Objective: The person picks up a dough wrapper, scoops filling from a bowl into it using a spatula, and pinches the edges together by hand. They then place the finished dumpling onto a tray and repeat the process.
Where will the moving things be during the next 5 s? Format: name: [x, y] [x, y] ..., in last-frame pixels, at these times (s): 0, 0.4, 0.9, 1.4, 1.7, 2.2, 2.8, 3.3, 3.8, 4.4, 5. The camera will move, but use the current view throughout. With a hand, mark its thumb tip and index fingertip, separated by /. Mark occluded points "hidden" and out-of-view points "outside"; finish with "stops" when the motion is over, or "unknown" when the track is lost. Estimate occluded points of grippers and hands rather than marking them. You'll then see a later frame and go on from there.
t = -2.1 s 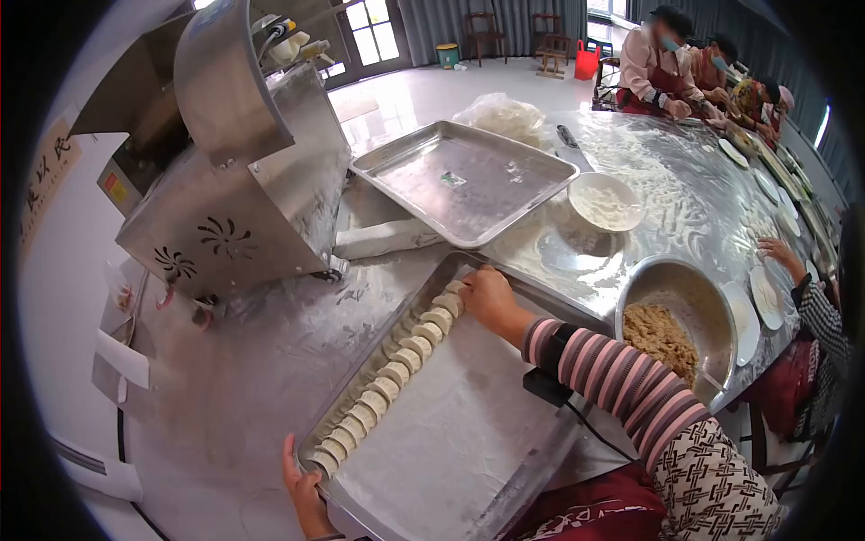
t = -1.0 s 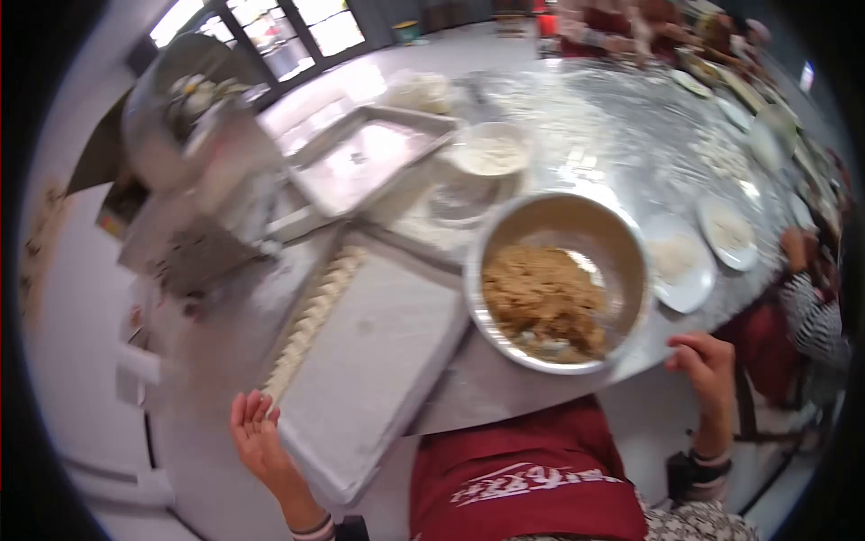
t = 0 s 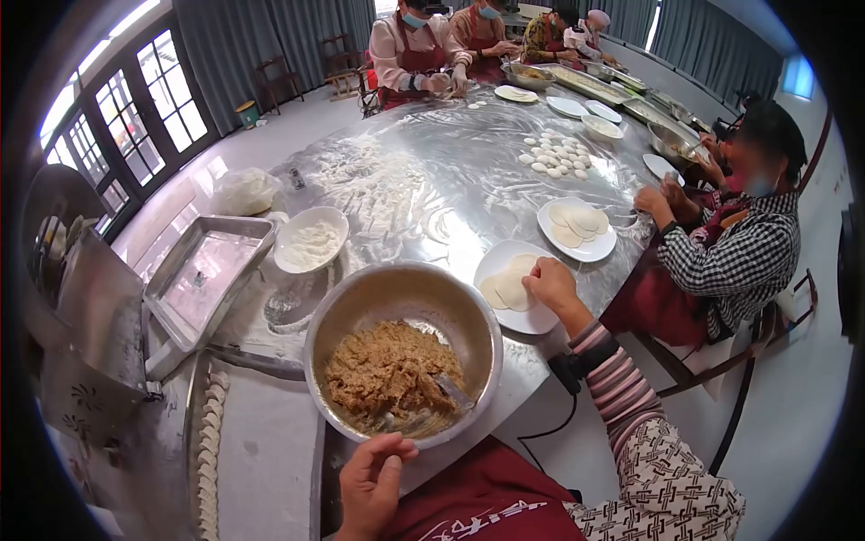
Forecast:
round dough wrapper (dumpling): [516, 281] [517, 282] [373, 420] [335, 456] [340, 469] [329, 469] [353, 449] [367, 428] [343, 442] [327, 451] [337, 447]
flat metal spatula: [453, 391] [453, 391] [449, 391] [444, 381] [456, 392] [442, 420] [448, 393] [424, 451] [441, 428] [440, 408] [431, 408]
left hand: [395, 458]/[396, 437] [410, 455]/[411, 430] [361, 420]/[361, 400] [330, 454]/[325, 443] [337, 462]/[329, 453] [326, 464]/[322, 457] [313, 441]/[340, 425] [319, 425]/[354, 404] [296, 439]/[330, 418] [287, 452]/[315, 430] [299, 445]/[323, 422]
right hand: [528, 281]/[536, 279] [522, 278]/[529, 272] [454, 416]/[453, 390] [439, 401]/[437, 395] [459, 407]/[459, 404] [451, 424]/[448, 422] [478, 374]/[468, 384] [460, 490]/[455, 482] [462, 427]/[459, 425] [475, 397]/[468, 398] [463, 377]/[458, 385]

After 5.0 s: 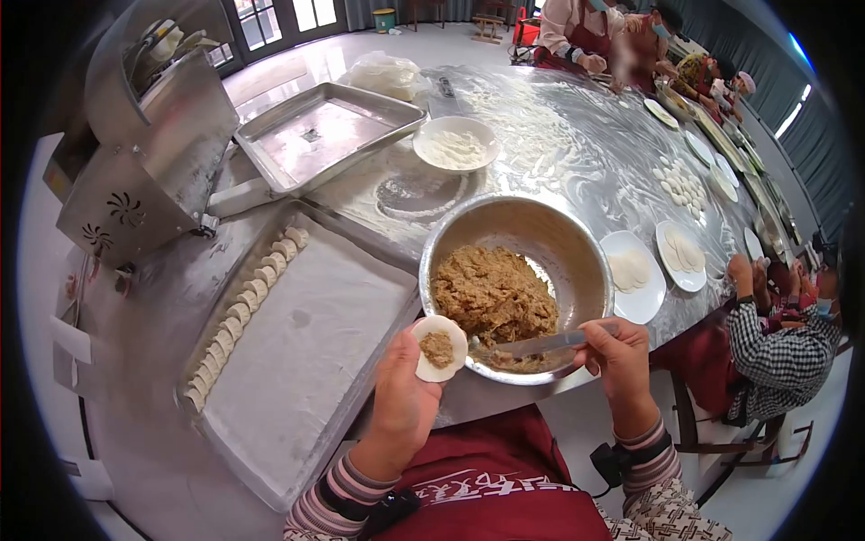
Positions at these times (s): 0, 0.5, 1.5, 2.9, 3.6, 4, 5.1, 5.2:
round dough wrapper (dumpling): [437, 349] [475, 338] [486, 365] [483, 362] [493, 390] stops
flat metal spatula: [538, 345] [493, 365] [537, 342] [567, 322] [581, 326] stops
left hand: [405, 330]/[436, 317] [431, 312]/[475, 301] [441, 329]/[501, 333] [437, 341]/[488, 331] [510, 402]/[507, 358] [507, 398]/[503, 354] [506, 396]/[501, 364] [507, 395]/[502, 362]
right hand: [591, 325]/[582, 332] [522, 420]/[527, 414] [602, 313]/[590, 315] [588, 320]/[593, 315] [512, 386]/[524, 374] stops

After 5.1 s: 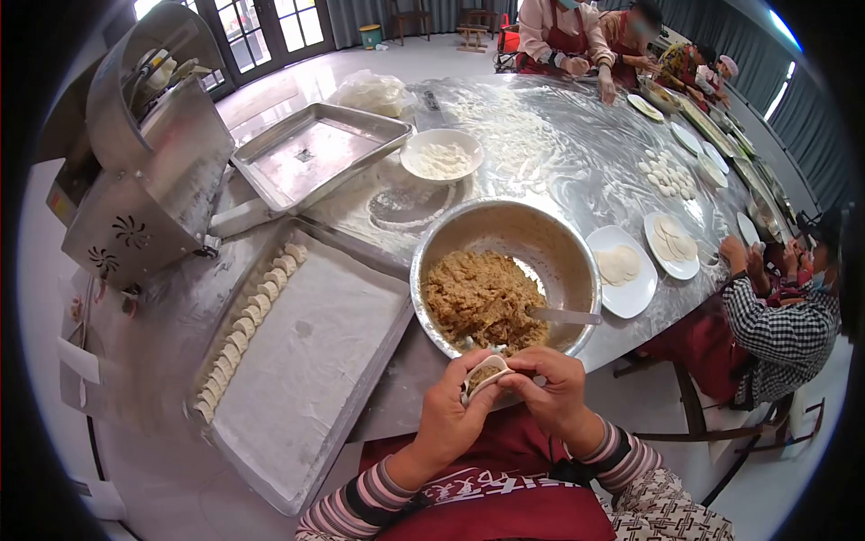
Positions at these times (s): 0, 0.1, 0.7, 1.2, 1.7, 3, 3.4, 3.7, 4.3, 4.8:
left hand: [496, 387]/[489, 357] [498, 386]/[490, 356] [493, 385]/[482, 354] [489, 390]/[493, 357] [487, 382]/[481, 352] [488, 382]/[483, 342] [488, 384]/[485, 344] [487, 387]/[487, 346] [484, 390]/[480, 339] [483, 395]/[477, 341]
right hand: [504, 376]/[509, 365] [502, 378]/[506, 363] [505, 380]/[514, 369] [504, 380]/[510, 365] [501, 378]/[507, 362] [500, 381]/[510, 370] [497, 375]/[501, 360] [492, 381]/[499, 370] [487, 386]/[493, 373] [485, 389]/[483, 382]

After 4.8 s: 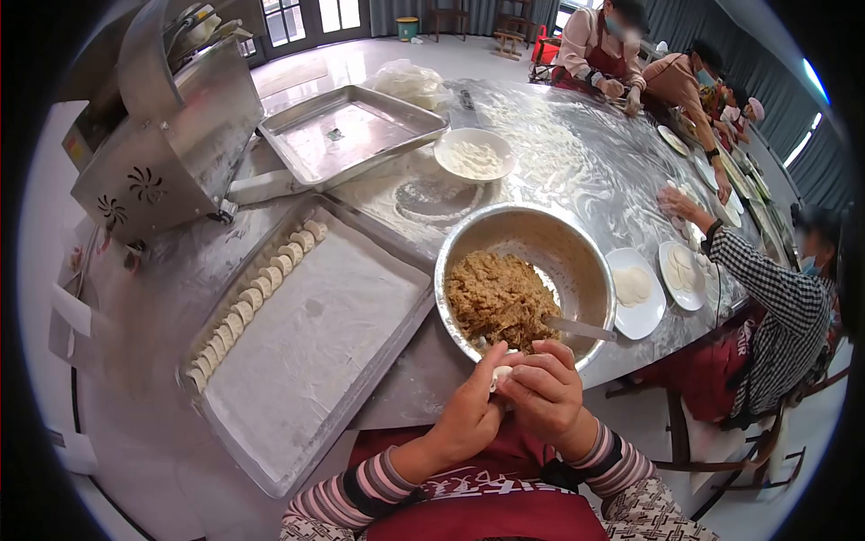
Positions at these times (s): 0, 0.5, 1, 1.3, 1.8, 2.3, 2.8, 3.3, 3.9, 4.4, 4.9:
round dough wrapper (dumpling): [501, 376] [502, 388] [498, 390] [496, 391] [481, 389] [483, 387] [494, 377] [500, 370] [495, 371] [496, 373] [496, 378]
left hand: [497, 395]/[500, 341] [512, 402]/[522, 388] [510, 401]/[520, 393] [508, 399]/[512, 375] [498, 391]/[500, 360] [509, 390]/[506, 353] [510, 383]/[510, 351] [517, 375]/[511, 348] [512, 377]/[502, 348] [514, 386]/[519, 357] [509, 392]/[521, 362]
right hand: [503, 389]/[505, 381] [491, 409]/[479, 379] [487, 414]/[486, 400] [488, 411]/[479, 387] [487, 398]/[479, 385] [490, 396]/[485, 374] [496, 382]/[497, 350] [513, 375]/[517, 340] [513, 373]/[514, 344] [505, 377]/[509, 352] [510, 381]/[508, 361]

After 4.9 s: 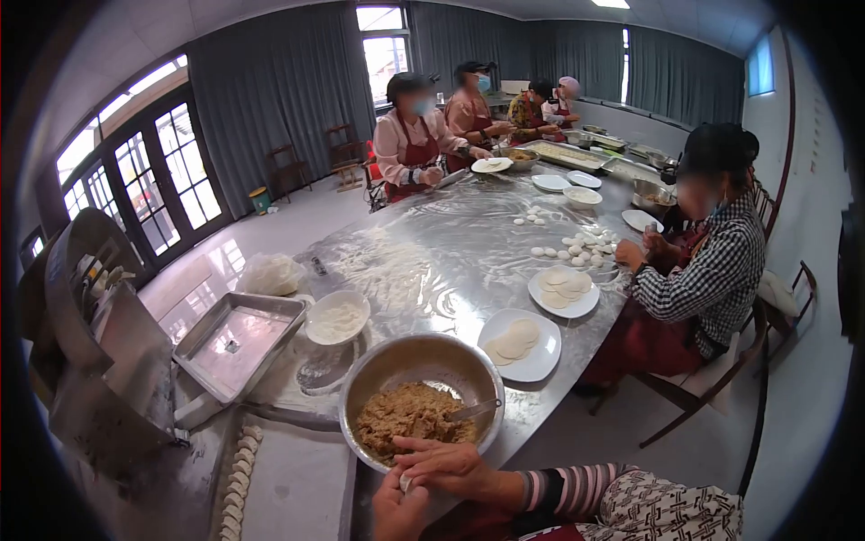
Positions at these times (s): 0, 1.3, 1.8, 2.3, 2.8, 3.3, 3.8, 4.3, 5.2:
round dough wrapper (dumpling): [407, 483] hidden hidden hidden hidden [360, 506] hidden hidden [257, 431]

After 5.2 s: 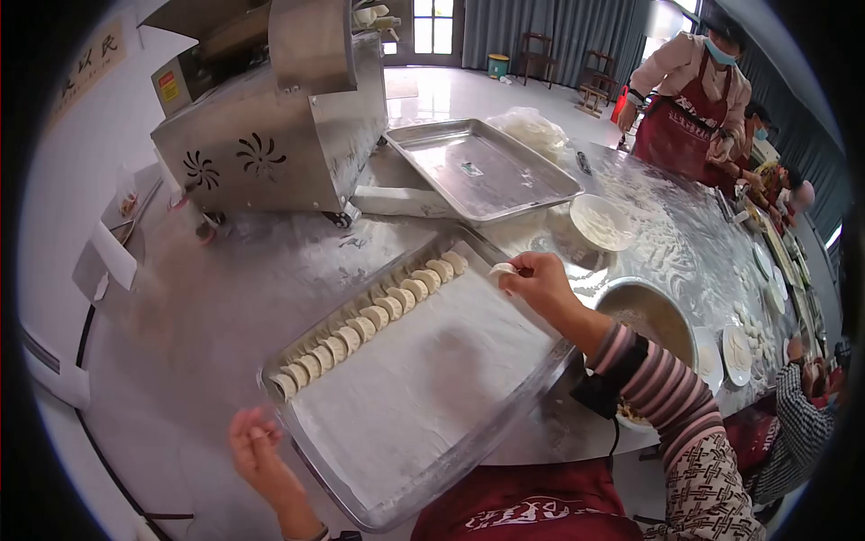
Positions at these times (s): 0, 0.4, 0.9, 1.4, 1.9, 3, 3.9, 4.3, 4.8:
round dough wrapper (dumpling): [501, 273] [474, 250] [456, 244] hidden hidden [465, 253] stops
flat metal spatula: [675, 392] [675, 392] [675, 392] [675, 392] [675, 392] hidden [664, 384] [660, 401] [658, 399]
left hand: [262, 430]/[255, 411] [279, 434]/[264, 424] [304, 434]/[277, 413] [303, 433]/[276, 413] [304, 433]/[279, 414] [308, 431]/[280, 412] [445, 300]/[441, 260] [470, 273]/[467, 251] [463, 273]/[465, 255]
right hand: [502, 283]/[502, 272] [472, 249]/[474, 252] [461, 249]/[465, 243] [471, 252]/[468, 252] [461, 252]/[470, 255] [486, 284]/[493, 275] [686, 372]/[690, 363] [690, 387]/[691, 381] [689, 384]/[689, 376]

